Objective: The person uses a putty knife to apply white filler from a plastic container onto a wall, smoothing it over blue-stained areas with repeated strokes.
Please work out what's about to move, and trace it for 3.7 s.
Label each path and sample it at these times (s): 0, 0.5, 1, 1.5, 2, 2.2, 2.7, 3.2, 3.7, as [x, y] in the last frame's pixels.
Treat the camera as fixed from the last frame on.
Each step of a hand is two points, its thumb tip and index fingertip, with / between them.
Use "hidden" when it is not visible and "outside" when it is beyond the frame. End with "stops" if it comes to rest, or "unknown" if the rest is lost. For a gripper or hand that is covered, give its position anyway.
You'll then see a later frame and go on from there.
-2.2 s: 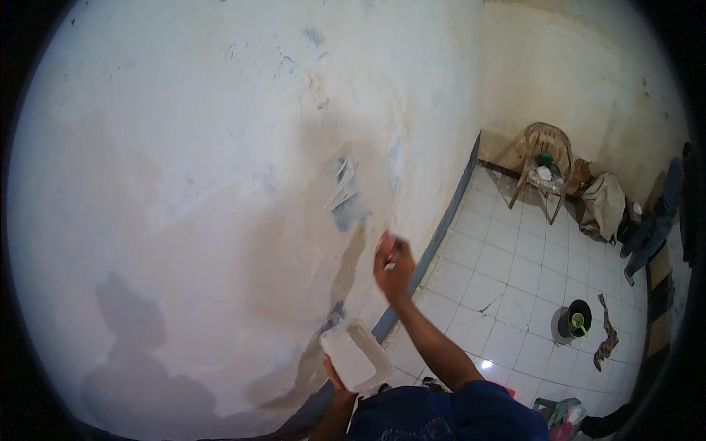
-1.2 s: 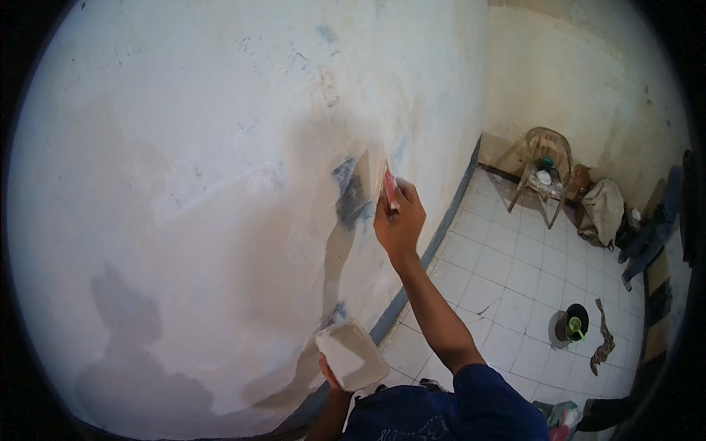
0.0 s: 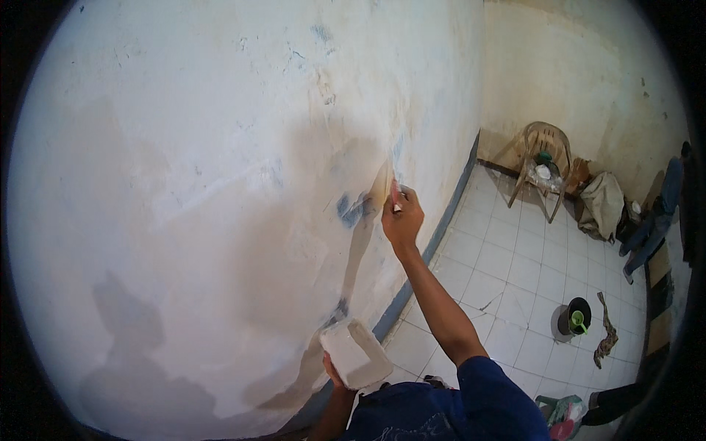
red putty knife: [394, 186] [382, 211] [322, 268] [309, 259] [359, 176] [295, 266] [350, 224] [400, 190] [371, 258]
right hand: [381, 204]/[382, 191] [376, 220]/[377, 213] [332, 270]/[329, 264] [321, 275]/[320, 268] [366, 195]/[365, 191] [314, 290]/[311, 285] [348, 244]/[349, 242] [392, 198]/[394, 192] [359, 265]/[360, 263]

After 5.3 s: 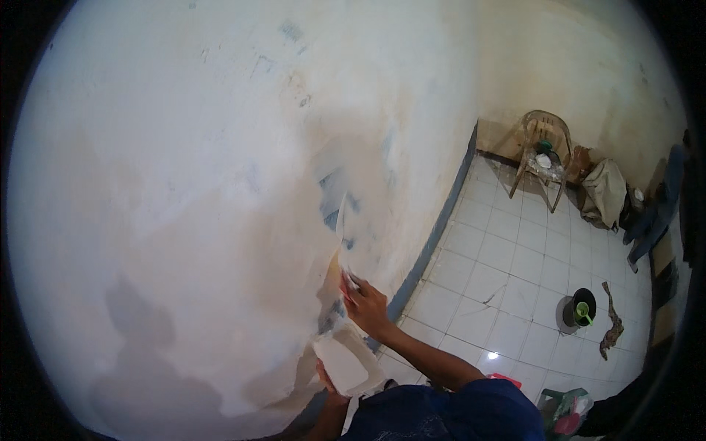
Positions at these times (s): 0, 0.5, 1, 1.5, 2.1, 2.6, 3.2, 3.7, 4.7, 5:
red putty knife: [345, 273] [385, 245] [358, 190] [389, 192] [339, 189] [357, 227] [389, 253] [394, 306] [412, 295] [417, 295]
rectangular plastic container of white filler: [347, 362] [345, 365] [349, 359] [347, 362] [349, 360] [354, 353] [351, 356] [372, 336] [379, 317] [379, 316]
left hand: [315, 363]/[331, 343] [314, 363]/[334, 340] [314, 363]/[336, 339] [313, 359]/[338, 338] [317, 359]/[340, 337] [323, 353]/[344, 331] [320, 359]/[337, 337] [338, 336]/[358, 317] [345, 317]/[366, 294] unknown
right hand: [347, 291]/[349, 286] [390, 242]/[392, 249] [351, 187]/[357, 182] [405, 193]/[405, 186] [353, 216]/[341, 202] [369, 245]/[360, 237] [403, 246]/[401, 250] [398, 303]/[401, 300] [414, 285]/[412, 287] [421, 282]/[417, 286]

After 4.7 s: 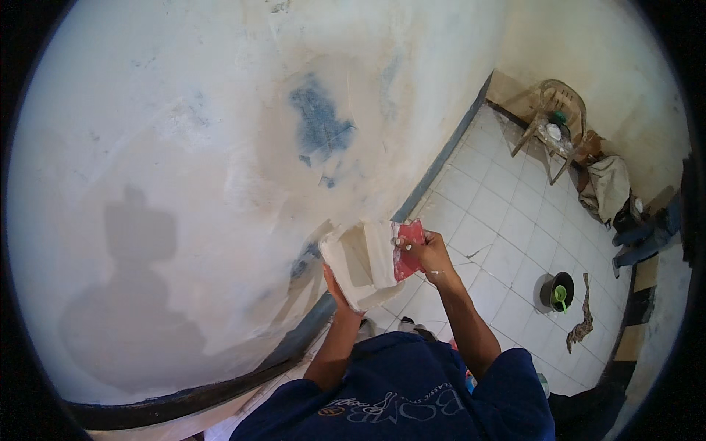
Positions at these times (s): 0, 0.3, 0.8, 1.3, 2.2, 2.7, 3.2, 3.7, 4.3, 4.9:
red putty knife: [395, 250] [400, 250] [395, 238] [399, 245] [406, 243] [438, 200] [418, 242] [445, 205] [404, 232] [390, 231]
rectangular plastic container of white filler: [357, 268] [357, 268] [355, 267] [361, 265] [364, 252] [365, 247] [369, 251] [371, 253] [390, 259] [395, 264]
right hand: [399, 239]/[396, 240] [407, 238]/[402, 240] [404, 225]/[397, 228] [403, 235]/[402, 236] [426, 267]/[408, 256] [452, 223]/[435, 211] [433, 232]/[424, 224] [459, 207]/[456, 202] [415, 240]/[418, 230] [407, 243]/[409, 231]

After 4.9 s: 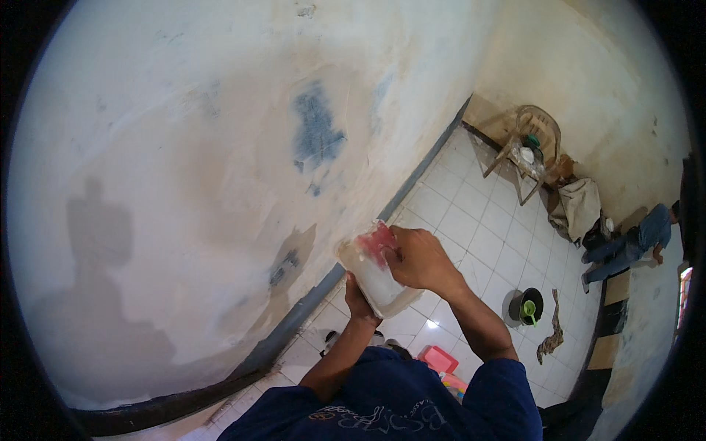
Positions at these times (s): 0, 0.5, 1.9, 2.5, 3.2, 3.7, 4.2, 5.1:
red putty knife: [376, 244] [373, 249] [388, 255] [376, 260] [385, 271] [376, 204] [341, 168] [301, 99]
rectangular plastic container of white filler: [376, 276] hidden [375, 273] [371, 270] [367, 266] [349, 275] [338, 302] [342, 310]
right hand: [393, 255]/[394, 244] [385, 254]/[389, 243] [394, 253]/[392, 249] [382, 257]/[383, 253] [393, 263]/[389, 262] [391, 203]/[390, 206] [364, 152]/[362, 159] [310, 61]/[326, 76]

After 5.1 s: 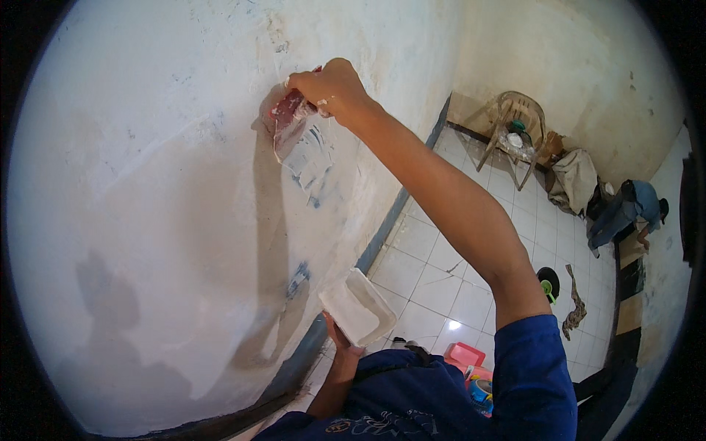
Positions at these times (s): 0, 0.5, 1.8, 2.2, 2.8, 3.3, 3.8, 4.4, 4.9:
red putty knife: [291, 117] [359, 150] [286, 120] [365, 169] [306, 100] [357, 184] [328, 111] [352, 208] [301, 154]
rectangular plastic container of white filler: [357, 309] [349, 314] [350, 318] [337, 324] [342, 320] [335, 322] [337, 323] [339, 325] [344, 326]
left hand: [321, 314]/[338, 295] [313, 318]/[333, 298] [312, 320]/[333, 296] [301, 331]/[318, 307] [305, 324]/[323, 303] [299, 326]/[320, 300] unknown
right hand: [294, 84]/[309, 95] [371, 129]/[374, 142] [306, 84]/[315, 102] [377, 148]/[380, 162] [319, 62]/[327, 76] [374, 164]/[374, 175] [339, 81]/[346, 92] [366, 190]/[367, 202] [312, 124]/[326, 137]

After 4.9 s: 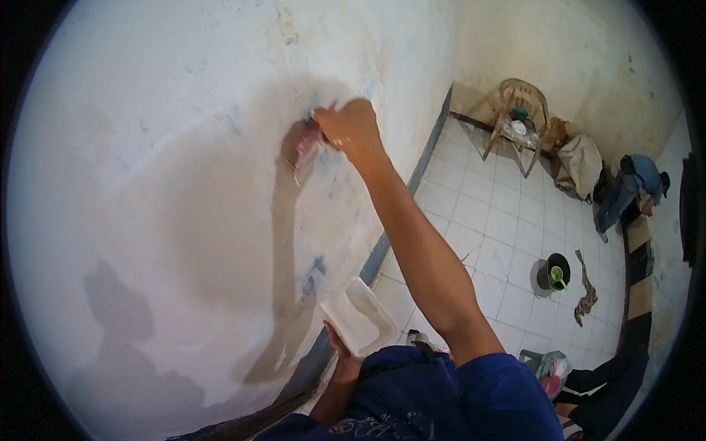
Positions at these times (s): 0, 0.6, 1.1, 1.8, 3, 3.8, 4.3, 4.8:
red putty knife: [308, 147] [369, 212] [327, 194] [373, 201] [350, 195] [355, 178] [321, 95] [367, 182]
rectangular plastic container of white filler: [359, 318] [349, 326] [351, 325] [347, 327] [345, 332] [348, 329] stops
left hand: [321, 322]/[341, 300] [311, 332]/[336, 303] [312, 331]/[332, 307] [312, 334]/[330, 305] [312, 338]/[330, 309] [313, 339]/[329, 315] unknown
right hand: [317, 116]/[331, 128] [379, 194]/[382, 206] [337, 174]/[342, 188] [382, 185]/[385, 197] [355, 181]/[364, 186] [350, 169]/[360, 175] [342, 64]/[352, 83] [377, 162]/[385, 169]

